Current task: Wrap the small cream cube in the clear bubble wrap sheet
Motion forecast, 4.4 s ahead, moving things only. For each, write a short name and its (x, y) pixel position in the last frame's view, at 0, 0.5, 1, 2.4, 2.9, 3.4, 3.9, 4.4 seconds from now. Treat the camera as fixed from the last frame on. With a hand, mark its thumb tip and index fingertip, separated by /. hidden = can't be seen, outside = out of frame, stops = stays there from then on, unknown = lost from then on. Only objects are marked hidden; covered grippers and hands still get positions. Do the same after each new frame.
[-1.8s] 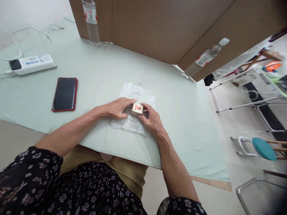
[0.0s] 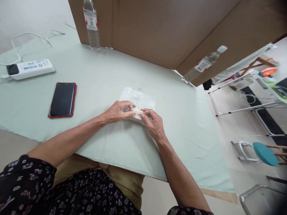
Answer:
small cream cube with red print: (138, 114) (137, 115) (136, 118) hidden hidden hidden (140, 119) (140, 120)
clear bubble wrap sheet: (137, 106) (137, 107) (138, 107) (136, 107) (140, 107) (143, 111) (145, 113) (144, 113)
left hand: (136, 113)/(131, 114) (135, 113)/(130, 114) (135, 113)/(130, 114) (123, 113)/(115, 113) (131, 113)/(128, 110) (135, 118)/(135, 117) (135, 119)/(138, 117) (136, 119)/(139, 118)
right hand: (142, 114)/(142, 116) (141, 115)/(140, 117) (141, 114)/(141, 116) (132, 120)/(130, 115) (132, 121)/(131, 114) (147, 121)/(147, 117) (148, 119)/(157, 111) (149, 119)/(158, 111)

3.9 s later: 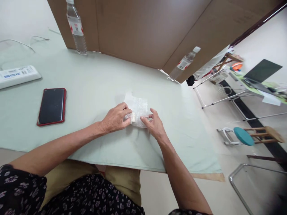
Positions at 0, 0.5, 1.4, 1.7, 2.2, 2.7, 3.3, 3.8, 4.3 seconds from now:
small cream cube with red print: (133, 118) (133, 118) hidden hidden hidden hidden hidden (130, 113) (128, 113)
clear bubble wrap sheet: (137, 111) (136, 111) (131, 107) (130, 105) (131, 108) (132, 108) (132, 117) (130, 112) (129, 112)
left hand: (128, 117)/(131, 115) (128, 118)/(132, 116) (129, 119)/(133, 110) (127, 115)/(129, 110) (128, 116)/(132, 110) (129, 115)/(132, 116) (130, 117)/(130, 109) (129, 117)/(130, 109) (128, 116)/(128, 110)
right hand: (140, 117)/(148, 108) (141, 116)/(149, 108) (133, 114)/(137, 102) (130, 120)/(129, 104) (136, 111)/(135, 99) (133, 104)/(134, 102) (132, 115)/(129, 115) (130, 114)/(130, 110) (137, 110)/(138, 105)

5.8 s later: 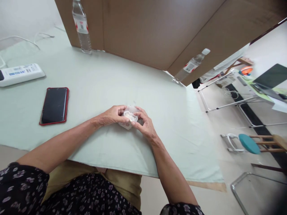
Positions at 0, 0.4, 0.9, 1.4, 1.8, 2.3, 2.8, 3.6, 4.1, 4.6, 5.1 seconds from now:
small cream cube with red print: (129, 119) (128, 121) (128, 120) (129, 122) (130, 125) (129, 122) (126, 120) (126, 116) stops
left hand: (130, 121)/(133, 113) (131, 120)/(133, 114) (132, 117)/(132, 114) (131, 121)/(132, 116) (132, 121)/(132, 121) (132, 115)/(132, 116) (127, 111)/(126, 118) (127, 111)/(128, 111) stops
right hand: (130, 122)/(132, 116) (133, 120)/(136, 107) (132, 118)/(136, 107) (135, 116)/(134, 111) (134, 113)/(132, 116) (134, 114)/(131, 114) (130, 119)/(127, 116) (130, 119)/(127, 113) stops

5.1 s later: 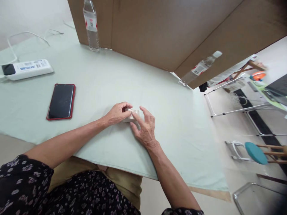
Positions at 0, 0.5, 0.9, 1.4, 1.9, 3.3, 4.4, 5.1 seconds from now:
left hand: (130, 113)/(132, 109) (129, 112)/(132, 107) (129, 113)/(132, 107) (129, 114)/(132, 107) (132, 114)/(132, 106) (131, 118)/(133, 105) stops
right hand: (132, 121)/(133, 112) (134, 122)/(138, 108) (134, 122)/(139, 108) (134, 122)/(142, 106) (133, 124)/(136, 109) (133, 122)/(133, 116) (133, 122)/(135, 112) (134, 122)/(132, 114)

